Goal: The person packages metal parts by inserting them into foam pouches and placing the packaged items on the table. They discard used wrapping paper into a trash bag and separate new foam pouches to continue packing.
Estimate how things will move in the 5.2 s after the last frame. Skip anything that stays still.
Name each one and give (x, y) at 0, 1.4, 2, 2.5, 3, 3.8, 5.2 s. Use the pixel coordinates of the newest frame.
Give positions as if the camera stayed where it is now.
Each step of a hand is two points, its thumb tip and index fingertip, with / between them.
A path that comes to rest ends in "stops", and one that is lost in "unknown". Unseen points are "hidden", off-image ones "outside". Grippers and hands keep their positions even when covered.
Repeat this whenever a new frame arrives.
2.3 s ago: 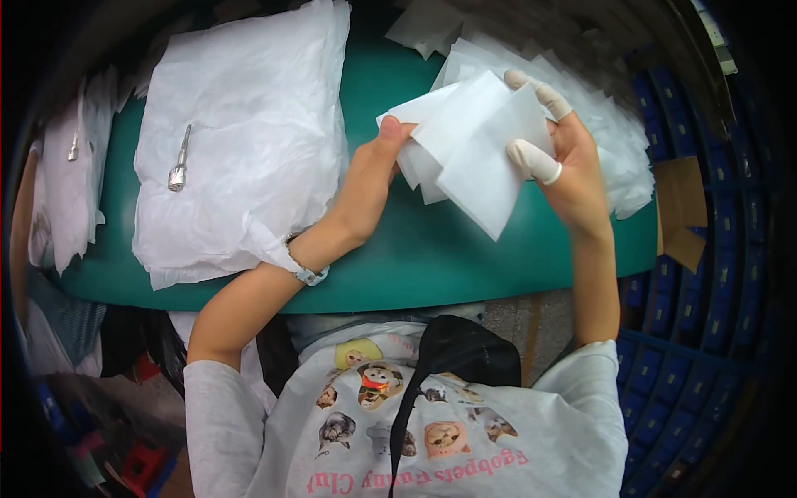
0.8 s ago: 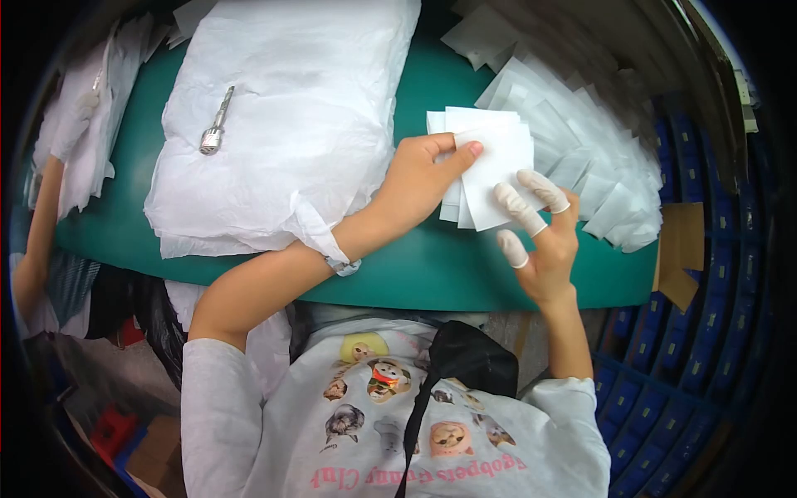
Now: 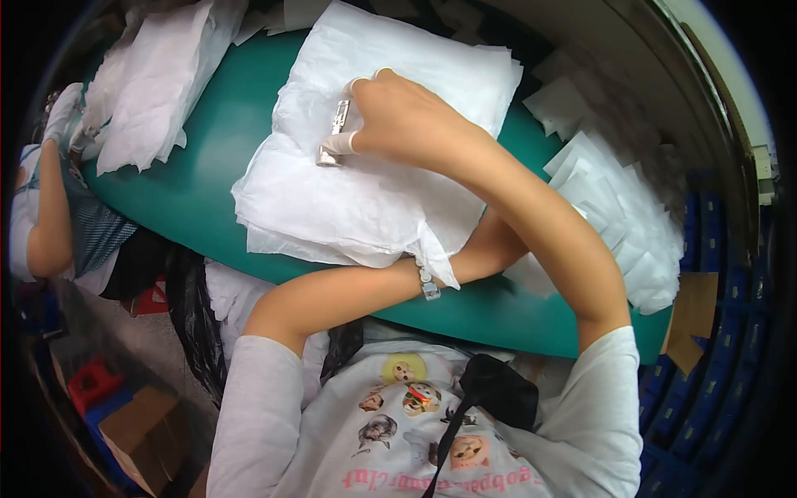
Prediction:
stack of white foam pouches: (528, 271) (554, 212) (571, 184) (588, 164) (462, 220) (388, 291) (280, 419)
shiny metal part: (334, 134) (596, 231) (622, 219) hidden hidden hidden hidden
white foam pouch: hidden (560, 234) (571, 237) (598, 210) (576, 130) (577, 116) hidden
white wrapping paper sheet: (374, 156) (374, 156) (374, 156) (374, 156) (374, 156) (370, 130) (252, 290)
left hand: (544, 226)/(546, 208) (562, 226)/(555, 219) (580, 220)/(564, 207) (596, 203)/(584, 192) (380, 275)/(428, 229) (370, 310)/(376, 294) (303, 418)/(279, 413)
right hand: (341, 145)/(364, 123) (611, 217)/(611, 207) (646, 222)/(644, 212) (609, 248)/(620, 232) (601, 132)/(601, 108) (428, 120)/(416, 84) (275, 339)/(264, 327)

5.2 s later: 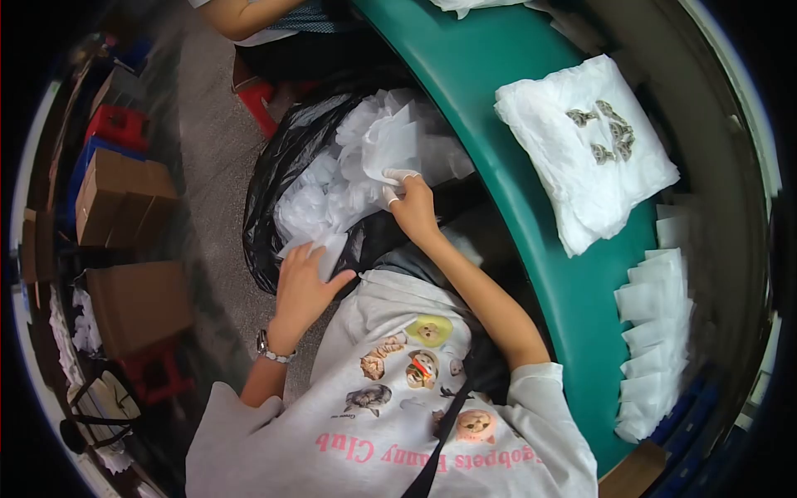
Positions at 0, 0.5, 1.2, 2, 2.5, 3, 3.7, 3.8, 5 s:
stack of white foam pouches: (319, 253) (311, 258) (346, 291) (483, 122) (573, 183) (568, 147) (580, 145) (592, 148) (610, 126)
white wrapping paper sheet: (389, 149) (370, 193) (367, 212) hidden hidden hidden hidden hidden hidden
shiny metal part: (601, 153) (601, 153) (601, 153) (601, 153) (601, 153) (603, 154) (672, 178) (666, 185) hidden
white foam pouch: hidden hidden hidden hidden (586, 206) (577, 176) (589, 174) (602, 174) (673, 221)
left hand: (342, 271)/(322, 248) (323, 285)/(307, 266) (337, 311)/(339, 299) (473, 130)/(464, 86) (573, 179)/(568, 150) (576, 154)/(558, 144) (589, 168)/(581, 156) (599, 175)/(595, 162) (607, 127)/(604, 113)
right hand: (387, 190)/(388, 174) (383, 209)/(381, 188) (353, 273)/(350, 270) (546, 191)/(538, 155) (604, 216)/(602, 204) (616, 157)/(627, 158) (689, 187)/(697, 173) (680, 196)/(689, 182) (691, 231)/(693, 218)

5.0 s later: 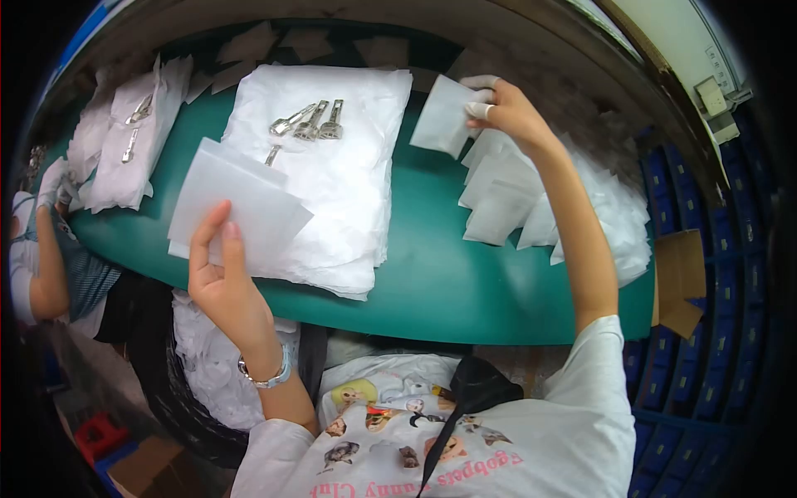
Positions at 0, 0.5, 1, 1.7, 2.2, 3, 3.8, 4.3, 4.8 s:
stack of white foam pouches: (237, 209) (274, 222) (262, 231) (220, 236) (278, 250) (262, 257) (249, 251) (229, 238) (209, 223)
shiny metal part: (333, 121) (333, 121) (333, 121) (333, 121) (333, 121) (336, 120) (287, 206) (281, 219) hidden
white foam pouch: hidden hidden (277, 216) (290, 167) (302, 248) (290, 261) (283, 249) (275, 250) (340, 175)
left hand: (229, 223)/(225, 205) (275, 229)/(219, 191) (249, 238)/(183, 202) (207, 238)/(216, 223) (236, 255)/(260, 241) (259, 265)/(253, 263) (261, 258)/(248, 258) (243, 256)/(234, 253) (201, 245)/(191, 217)
right hand: (469, 105)/(464, 87) (309, 185)/(304, 158) (302, 184)/(298, 193) (323, 189)/(319, 172) (333, 221)/(295, 223) (333, 125)/(345, 100) (295, 172)/(290, 158) (284, 225)/(279, 200) (371, 177)/(378, 161)

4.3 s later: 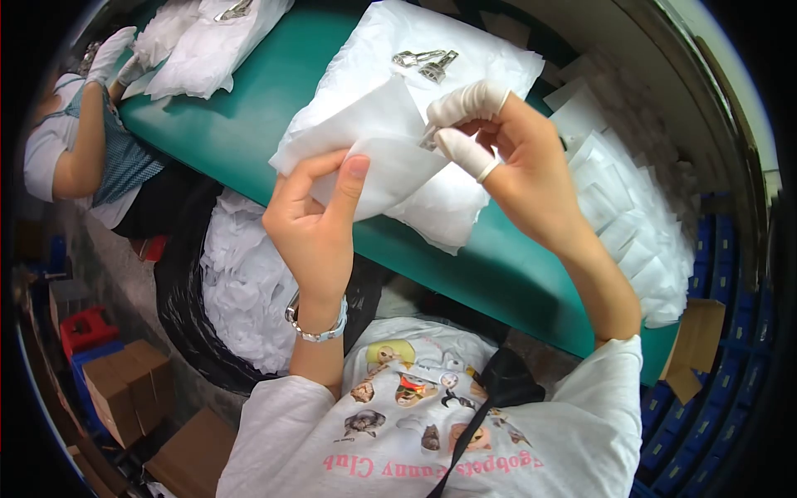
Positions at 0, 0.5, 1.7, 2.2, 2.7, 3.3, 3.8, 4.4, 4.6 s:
stack of white foam pouches: (349, 139) (339, 112) (418, 132) (402, 161) (359, 169) (342, 177) (345, 178) (366, 172) (370, 171)
shiny metal part: (380, 92) (380, 92) (380, 92) (380, 92) (380, 92) (375, 100) (387, 106) (384, 167) (374, 150)
white foam pouch: (389, 172) (485, 121) (569, 121) (569, 121) (569, 121) (569, 121) hidden hidden hidden
white foam pouch: hidden hidden (420, 116) (399, 173) (373, 185) (356, 190) (360, 187) (391, 194) (389, 196)
left hand: (362, 163)/(347, 158) (323, 132)/(315, 100) (383, 157)/(336, 102) (335, 154)/(376, 156) (348, 182)/(339, 183) (342, 189)/(328, 197) (347, 191)/(329, 193) (374, 193)/(359, 187) (358, 175)/(357, 178)
right hand: (441, 142)/(441, 116) (522, 134)/(529, 123) (477, 100)/(469, 97) (444, 199)/(446, 193) (411, 82)/(424, 79) (374, 112)/(398, 91) (411, 62)/(405, 29) (392, 139)/(377, 126) (405, 120)/(398, 96)

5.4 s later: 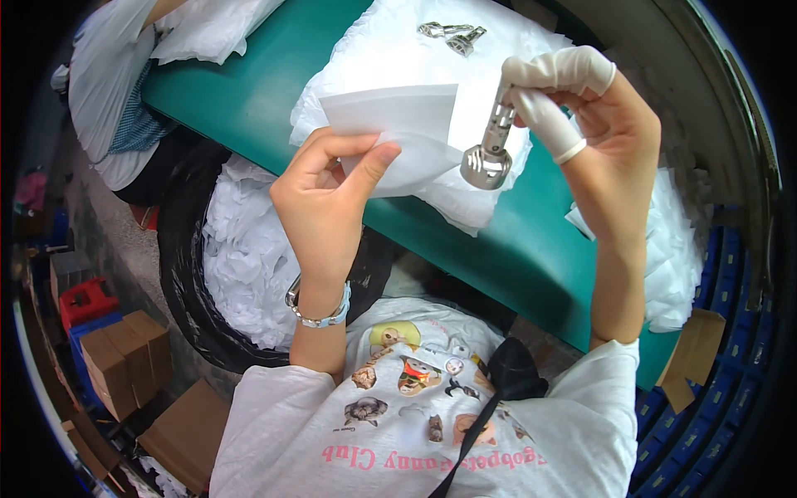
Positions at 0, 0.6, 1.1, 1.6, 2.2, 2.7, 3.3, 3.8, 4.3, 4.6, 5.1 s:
stack of white foam pouches: (392, 122) (408, 134) (419, 74) (379, 111) (389, 148) (383, 143) (423, 147) (510, 113) (605, 130) (595, 126) (585, 123)
shiny metal part: (492, 147) (465, 130) hidden hidden hidden hidden hidden hidden hidden hidden hidden
shiny metal part: (464, 41) (464, 41) (464, 41) (464, 41) (466, 43) (468, 43) (471, 113) (555, 111) hidden hidden hidden
white foam pouch: (405, 162) (432, 181) (440, 150) (591, 124) (601, 115) (601, 115) (601, 115) (601, 115) (601, 115) (601, 115) hidden
left hand: (394, 148)/(377, 143) (409, 148)/(400, 145) (411, 112)/(412, 110) (361, 114)/(350, 92) (383, 150)/(369, 146) (381, 140)/(363, 140) (412, 143)/(390, 140) (512, 92)/(491, 89) (609, 131)/(610, 108) (571, 122)/(565, 114) (598, 106)/(589, 105)
right hand: (524, 101)/(521, 73) (493, 131)/(501, 113) (477, 153)/(492, 139) (612, 138)/(616, 116) (468, 42)/(484, 37) (484, 43)/(496, 34) (502, 111)/(519, 91) (573, 124)/(566, 87) (640, 150)/(634, 140) (673, 156)/(674, 149) (650, 205)/(650, 193)

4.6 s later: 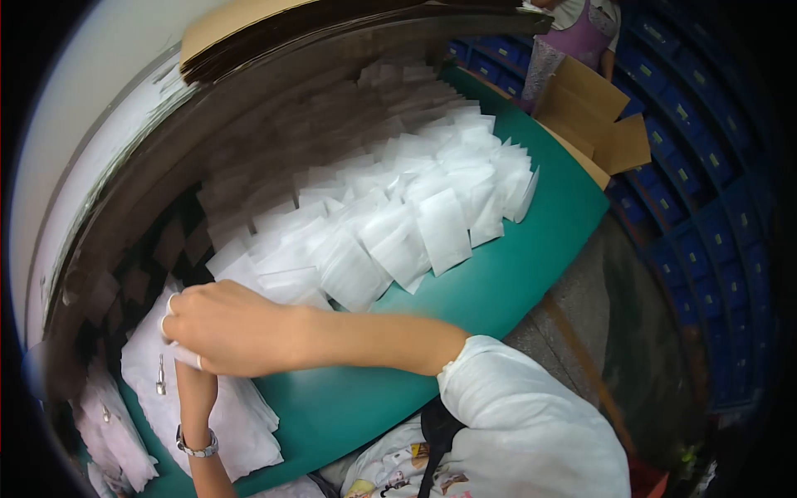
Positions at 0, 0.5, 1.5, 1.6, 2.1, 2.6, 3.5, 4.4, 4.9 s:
stack of white foam pouches: (211, 348) (238, 292) (249, 283) (245, 279) (253, 305) stops
white foam pouch: hidden hidden hidden hidden hidden (162, 280) (153, 274) (131, 393) (116, 421)
left hand: (215, 350)/(213, 344) (223, 274)/(227, 272) (224, 264)/(231, 255) (222, 269)/(223, 262) (165, 411)/(139, 395) (152, 392)/(139, 378) (159, 287)/(163, 275) (128, 401)/(129, 398) (121, 409)/(121, 409)
right hand: (193, 353)/(190, 338) (218, 433)/(213, 423) (226, 434)/(218, 424) (221, 431)/(217, 420) (231, 398)/(228, 389) (267, 425)/(238, 415) (197, 306)/(198, 268) (152, 354)/(152, 345) (167, 375)/(159, 368)

